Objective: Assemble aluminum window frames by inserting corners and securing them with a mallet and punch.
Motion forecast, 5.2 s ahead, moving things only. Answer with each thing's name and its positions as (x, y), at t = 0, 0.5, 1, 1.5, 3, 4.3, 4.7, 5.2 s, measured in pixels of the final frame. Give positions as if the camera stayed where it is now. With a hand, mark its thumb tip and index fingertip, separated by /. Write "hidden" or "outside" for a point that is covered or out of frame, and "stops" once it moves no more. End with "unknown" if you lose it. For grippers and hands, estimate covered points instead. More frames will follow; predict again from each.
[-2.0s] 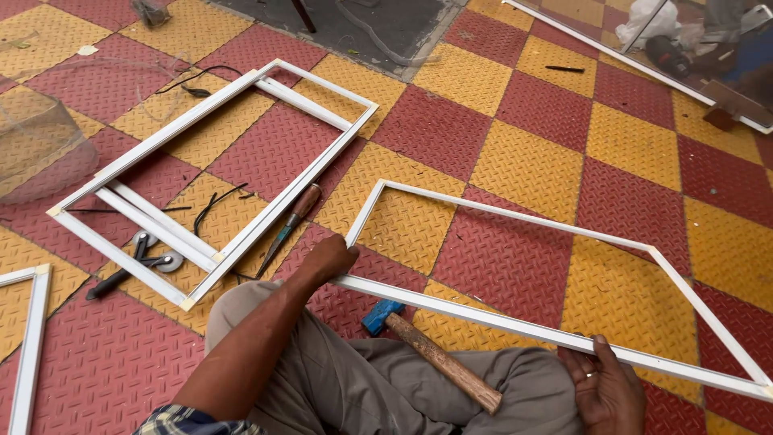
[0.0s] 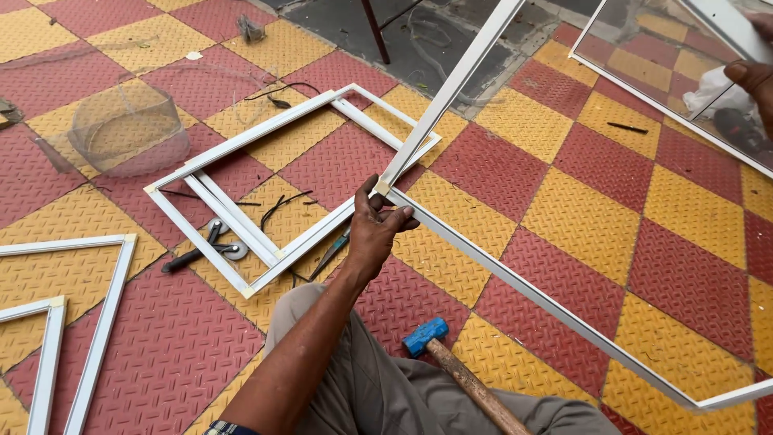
white aluminum window frame: (604, 205) (578, 230) (565, 247) (576, 238) (575, 253) (552, 276) (550, 298) (542, 295)
blue-headed hammer with wooden handle: (459, 372) (459, 372) (459, 372) (459, 372) (459, 372) (433, 357) (476, 372) (469, 338)
left hand: (405, 209)/(381, 182) (399, 248)/(395, 242) (404, 255)/(395, 249) (405, 270)/(389, 261) (403, 278)/(393, 265) (394, 287)/(393, 284) (399, 335)/(397, 328) (373, 230)/(367, 218)
right hand: (717, 77)/(723, 60) (597, 136)/(601, 115) (580, 163)/(584, 149) (579, 160)/(585, 142) (563, 174)/(570, 157) (440, 383)/(443, 343) (479, 397)/(486, 354) (458, 326)/(477, 308)

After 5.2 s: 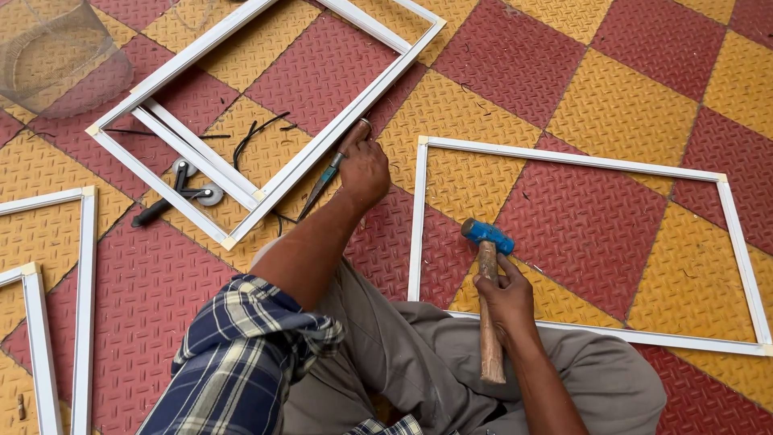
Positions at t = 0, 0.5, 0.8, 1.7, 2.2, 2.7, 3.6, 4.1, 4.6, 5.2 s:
blue-headed hammer with wooden handle: (488, 284) (484, 299) (481, 300) (472, 299) (503, 270) (507, 179) (497, 316) (482, 324) (472, 328) (479, 323)
wooden-handled chisel with teal band: (332, 169) (345, 172) (407, 137) (412, 172) (426, 191) (427, 194) (452, 290) (475, 162) (461, 135) (433, 166)
left hand: (377, 172)/(369, 158) (365, 165)/(353, 149) (417, 148)/(403, 127) (443, 156)/(429, 158) (460, 193)/(440, 186) (458, 196)/(440, 185) (468, 303)/(464, 278) (506, 171)/(487, 154) (499, 138)/(480, 125) (461, 154)/(446, 153)
right hand: (476, 280)/(497, 256) (471, 281)/(492, 260) (470, 279)/(489, 260) (467, 273)/(482, 259) (490, 253)/(500, 226) (490, 201)/(512, 137) (498, 289)/(490, 276) (474, 295)/(467, 285) (465, 300)/(459, 290) (473, 295)/(474, 276)

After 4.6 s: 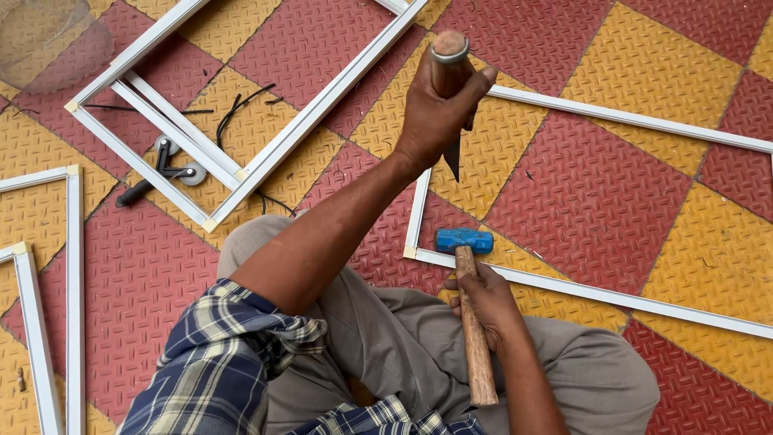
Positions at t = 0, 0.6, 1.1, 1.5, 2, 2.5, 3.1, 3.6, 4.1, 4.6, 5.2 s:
blue-headed hammer with wooden handle: (471, 300) (477, 295) (534, 236) (533, 161) (478, 293) (476, 309) (474, 302) (477, 301) (476, 298) (479, 289) (537, 49)
wooden-handled chisel with teal band: (451, 97) (424, 134) (449, 145) (453, 149) (454, 205) (434, 291) (471, 222) (442, 210) (423, 55) (432, 61) (456, 70)
left hand: (499, 99)/(479, 83) (458, 118)/(443, 116) (483, 145)/(459, 138) (487, 156)/(470, 142) (474, 214)/(463, 188) (446, 318)/(449, 297) (501, 240)/(481, 223) (478, 220)/(463, 201) (460, 27)/(437, 39) (472, 40)/(449, 48) (492, 60)/(470, 59)
right hand: (463, 273)/(458, 263) (469, 269)/(473, 249) (519, 236)/(548, 191) (513, 192)/(541, 125) (470, 264)/(481, 239) (470, 290)/(465, 278) (465, 302)/(474, 286) (470, 299)/(477, 288) (474, 307)/(485, 291) (477, 302)/(490, 280) (523, 97)/(543, 29)

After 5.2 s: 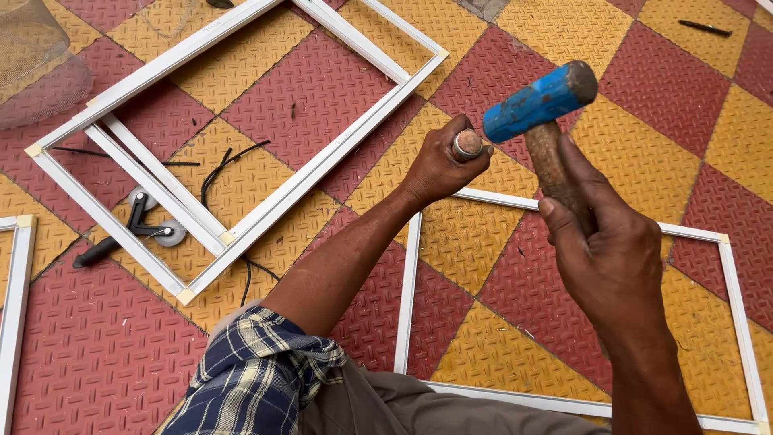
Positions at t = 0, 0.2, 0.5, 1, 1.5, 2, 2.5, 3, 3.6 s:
blue-headed hammer with wooden handle: (553, 163) (541, 170) (551, 220) (501, 352) (493, 356) (512, 384) (494, 345) (526, 332) (569, 362)
wooden-handled chisel with teal band: (457, 155) (460, 150) (454, 167) (451, 263) (411, 158) (535, 317) (537, 316) (561, 328) (596, 342)
left hand: (495, 150)/(472, 145) (494, 151)/(472, 146) (488, 180)/(469, 167) (469, 305)/(476, 280) (432, 148)/(402, 130) (592, 309)/(557, 275) outside outside outside
right hand: (537, 208)/(561, 145) (536, 210)/(563, 148) (532, 241)/(560, 186) (493, 346)/(511, 327) (488, 325)/(486, 329) (531, 353)/(510, 323) (511, 329)/(504, 324) (545, 320)/(540, 314) (586, 335)/(587, 333)

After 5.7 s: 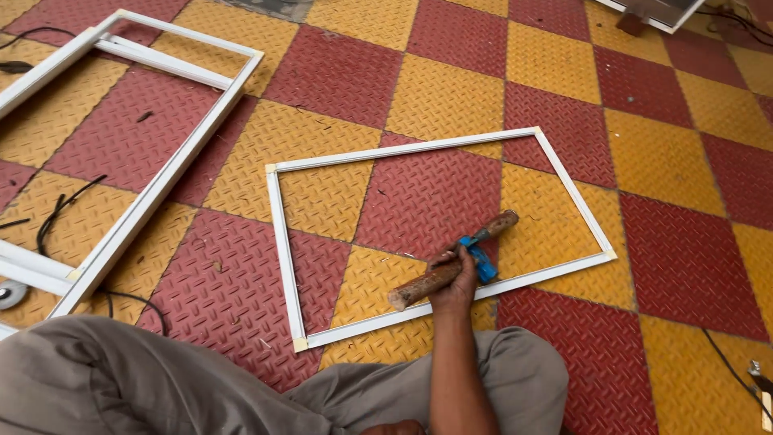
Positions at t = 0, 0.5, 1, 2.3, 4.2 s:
white aluminum window frame: (429, 224) (429, 224) (429, 224) (337, 199) (434, 222)
blue-headed hammer with wooden handle: (442, 277) (438, 274) (430, 270) (546, 309) hidden
wooden-handled chisel with teal band: (483, 234) (489, 231) (490, 226) (596, 249) hidden
right hand: (464, 245)/(459, 245) (464, 242)/(458, 242) (456, 236)/(449, 239) (569, 275)/(564, 270) unknown

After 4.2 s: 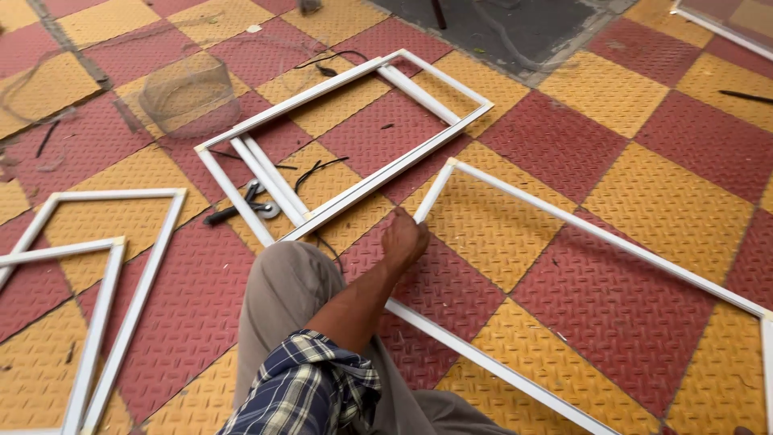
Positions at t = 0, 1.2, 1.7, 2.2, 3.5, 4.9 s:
white aluminum window frame: (580, 308) outside (18, 342) stops
blue-headed hammer with wooden handle: hidden hidden hidden (490, 330) (560, 368) (628, 373)
wooden-handled chisel with teal band: hidden hidden hidden (465, 281) (584, 318) (627, 272)
white aluminum window frame: (348, 139) (348, 139) (348, 139) (340, 151) (491, 227) (520, 251)
left hand: (424, 223)/(401, 216) outside outside (250, 231)/(245, 243) (477, 338)/(477, 342) (491, 390)/(493, 381)

